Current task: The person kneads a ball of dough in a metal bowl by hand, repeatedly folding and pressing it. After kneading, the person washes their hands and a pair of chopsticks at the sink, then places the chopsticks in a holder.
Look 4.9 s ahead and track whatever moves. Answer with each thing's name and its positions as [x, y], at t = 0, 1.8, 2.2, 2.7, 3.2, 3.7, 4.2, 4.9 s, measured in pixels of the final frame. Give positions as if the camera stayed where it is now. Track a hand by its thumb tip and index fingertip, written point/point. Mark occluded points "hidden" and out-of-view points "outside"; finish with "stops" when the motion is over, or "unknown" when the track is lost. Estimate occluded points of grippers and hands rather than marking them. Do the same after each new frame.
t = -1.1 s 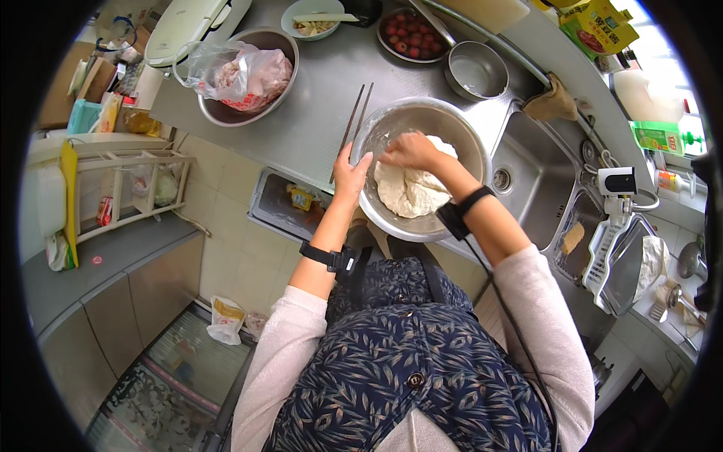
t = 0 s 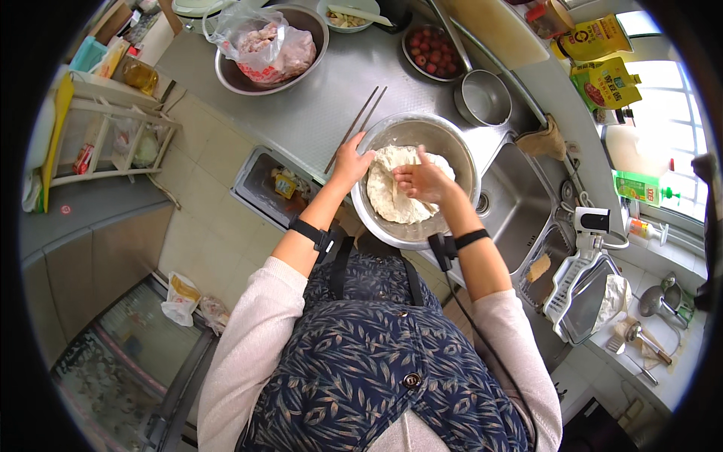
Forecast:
white dough ball: [407, 184] [398, 186] [407, 178] [407, 176] [413, 174] [413, 174] [406, 177] [423, 189]
left hand: [374, 152]/[363, 132] [373, 145]/[369, 135] [357, 171]/[344, 156] [364, 146]/[357, 135] [359, 152]/[351, 137] [367, 157]/[360, 147] [371, 150]/[365, 134] [383, 150]/[382, 134]
right hand: [420, 147]/[397, 170] [416, 157]/[409, 177] [445, 165]/[442, 159] [437, 136]/[424, 133] [470, 103]/[479, 97] [484, 97]/[475, 77] [410, 129]/[416, 138] [436, 213]/[436, 206]

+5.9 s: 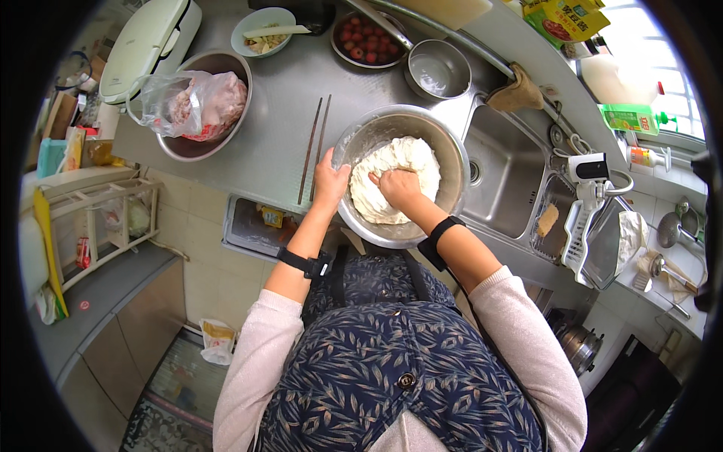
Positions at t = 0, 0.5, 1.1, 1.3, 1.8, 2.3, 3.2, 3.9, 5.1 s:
left hand: [346, 164]/[338, 147] [345, 166]/[337, 149] [342, 166]/[337, 145] [343, 168]/[338, 147] [343, 168]/[337, 145] [342, 172]/[333, 153] [350, 187]/[337, 173] [348, 161]/[331, 147] [346, 167]/[331, 151]
right hand: [370, 179]/[388, 185] [397, 146]/[414, 169] [410, 170]/[412, 200] [368, 184]/[383, 208] [369, 200]/[380, 207] [370, 155]/[379, 184] [408, 145]/[388, 157] [377, 187]/[386, 168] [384, 168]/[382, 198]

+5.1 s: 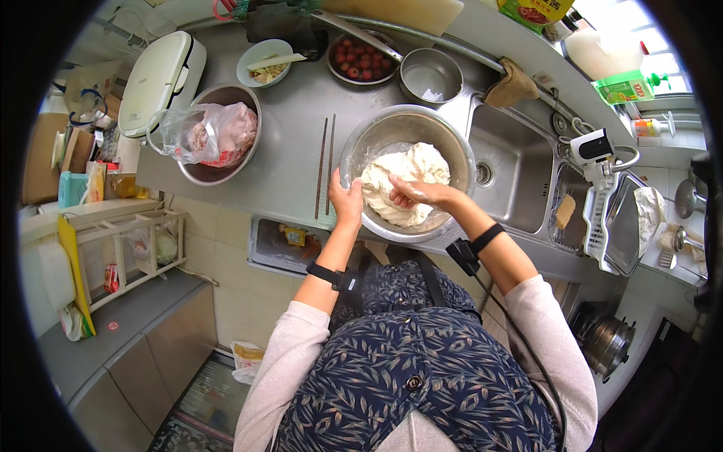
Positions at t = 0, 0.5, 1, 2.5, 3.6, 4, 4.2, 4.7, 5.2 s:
right hand: [389, 175]/[393, 205] [401, 159]/[412, 180] [375, 179]/[390, 198] [394, 217]/[405, 179] [417, 161]/[430, 185] [415, 153]/[419, 184] [395, 170]/[416, 190] [377, 184]/[397, 210] [388, 199]/[413, 211]

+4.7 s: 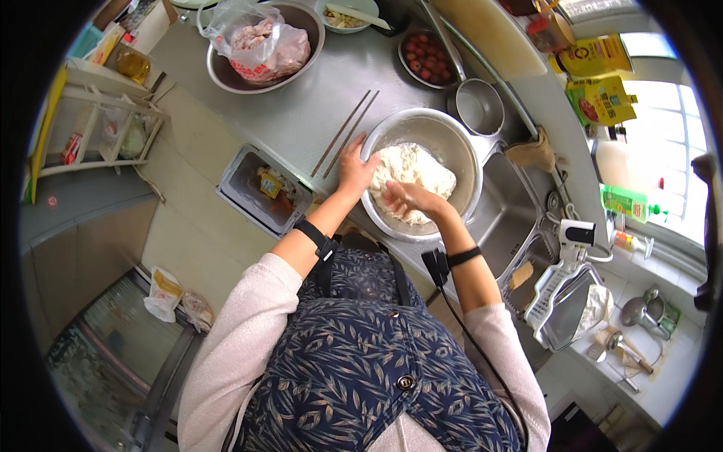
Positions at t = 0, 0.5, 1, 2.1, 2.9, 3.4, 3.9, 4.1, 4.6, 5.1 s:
white dough ball: [411, 183] [413, 182] [413, 175] [407, 185] [417, 190] [404, 190] [397, 188] [401, 185] stops
left hand: [379, 155]/[366, 135] [379, 152]/[369, 134] [379, 142]/[365, 122] [373, 152]/[369, 145] [381, 161]/[379, 156] [378, 160]/[376, 156] [382, 166]/[380, 163] stops
right hand: [389, 174]/[392, 206] [386, 192]/[401, 213] [443, 151]/[442, 141] [444, 147]/[440, 148] [404, 185]/[429, 183] [438, 158]/[437, 168] [419, 181]/[421, 193] [402, 175]/[419, 177] [415, 171]/[431, 155] [443, 158]/[429, 155]

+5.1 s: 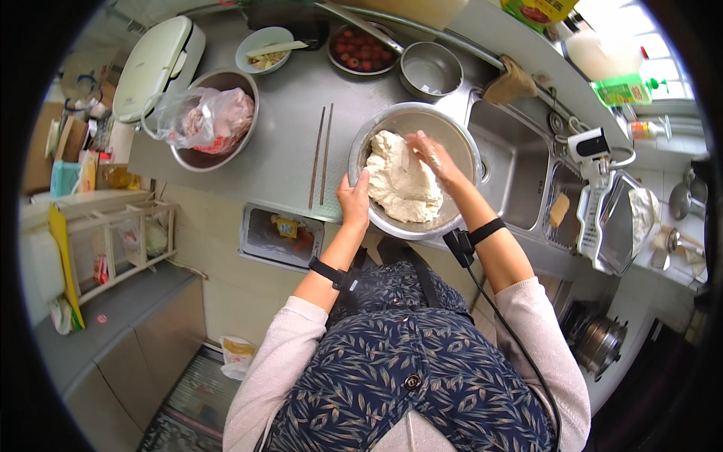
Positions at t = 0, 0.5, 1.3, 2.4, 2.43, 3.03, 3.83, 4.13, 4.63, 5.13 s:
white dough ball: [402, 177] [407, 192] [407, 179] [405, 178] stops
left hand: [365, 170]/[365, 169] [365, 168]/[366, 168] [367, 168]/[366, 166] [367, 167]/[365, 164] [367, 167]/[365, 164] [362, 168]/[357, 164] [355, 162]/[348, 159] [357, 157]/[348, 155] [363, 157]/[356, 155] [361, 155]/[357, 152]
right hand: [419, 135]/[408, 137] [384, 174]/[390, 174] [416, 133]/[413, 151] [421, 145]/[418, 179] [417, 151]/[417, 185] [405, 157]/[410, 171] [417, 128]/[406, 131] [424, 78]/[424, 66] [424, 81]/[414, 67] [374, 175]/[372, 142]

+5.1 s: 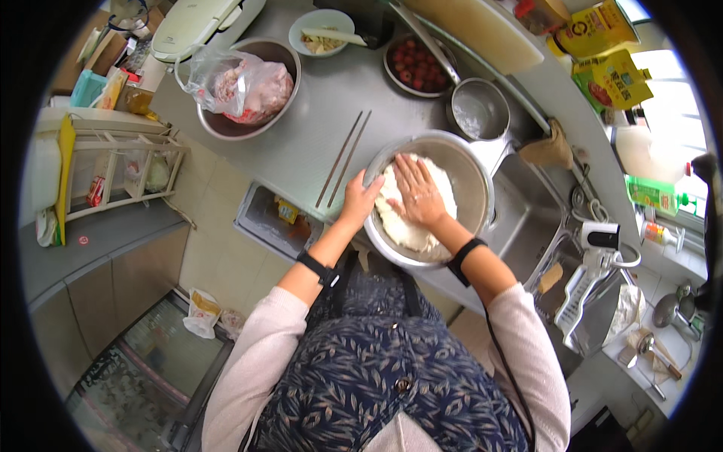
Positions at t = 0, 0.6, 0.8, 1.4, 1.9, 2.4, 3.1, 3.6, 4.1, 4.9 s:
white dough ball: [416, 203] [416, 202] [414, 201] [415, 206] [407, 208] [401, 208] [400, 208] [406, 207] stops
left hand: [383, 175]/[379, 169] [384, 177]/[382, 171] [383, 178]/[380, 176] [373, 193]/[363, 175] [371, 192]/[367, 182] [373, 176]/[368, 167] [371, 183]/[367, 174] [369, 187]/[365, 178] [370, 195]/[364, 181] [376, 178]/[373, 172]
right hand: [389, 198]/[398, 165] [393, 195]/[392, 176] [427, 175]/[435, 160] [448, 178]/[448, 179] [422, 183]/[431, 178] [428, 182]/[426, 193] [426, 176]/[424, 175] [439, 186]/[442, 186] [462, 196]/[459, 189] [457, 181]/[444, 195]

